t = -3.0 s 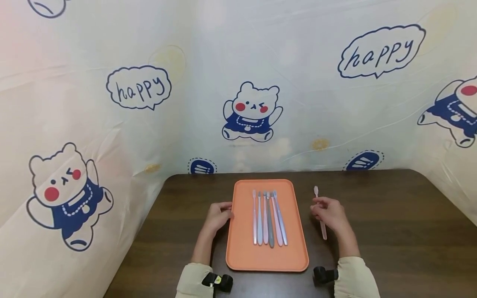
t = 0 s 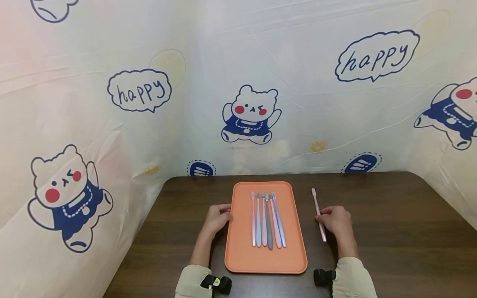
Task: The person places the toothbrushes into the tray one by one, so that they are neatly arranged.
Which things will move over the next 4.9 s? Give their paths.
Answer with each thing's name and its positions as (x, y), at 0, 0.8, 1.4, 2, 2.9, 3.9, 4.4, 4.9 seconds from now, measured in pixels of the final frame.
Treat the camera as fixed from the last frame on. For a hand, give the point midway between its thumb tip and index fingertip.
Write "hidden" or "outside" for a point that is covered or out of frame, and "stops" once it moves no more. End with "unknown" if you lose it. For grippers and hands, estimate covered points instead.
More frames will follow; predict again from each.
pink toothbrush: (319, 214) (320, 216) (317, 214) (313, 212) (304, 211) (298, 211) (295, 212) (290, 213)
right hand: (313, 216) (313, 219) (310, 218) (306, 215) (298, 213) (292, 214) (288, 214) (284, 215)

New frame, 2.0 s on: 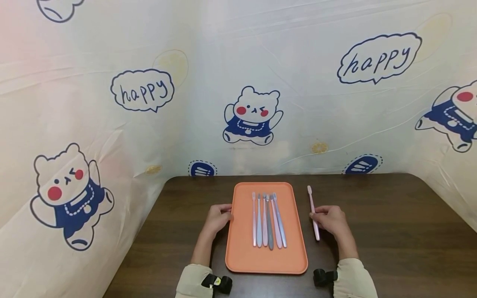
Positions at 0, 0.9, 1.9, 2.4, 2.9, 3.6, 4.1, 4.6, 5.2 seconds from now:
pink toothbrush: (314, 213) (305, 212) (299, 212) (296, 212) (291, 214) (287, 215) (285, 217) stops
right hand: (307, 215) (298, 214) (293, 214) (289, 215) (285, 215) (281, 216) stops

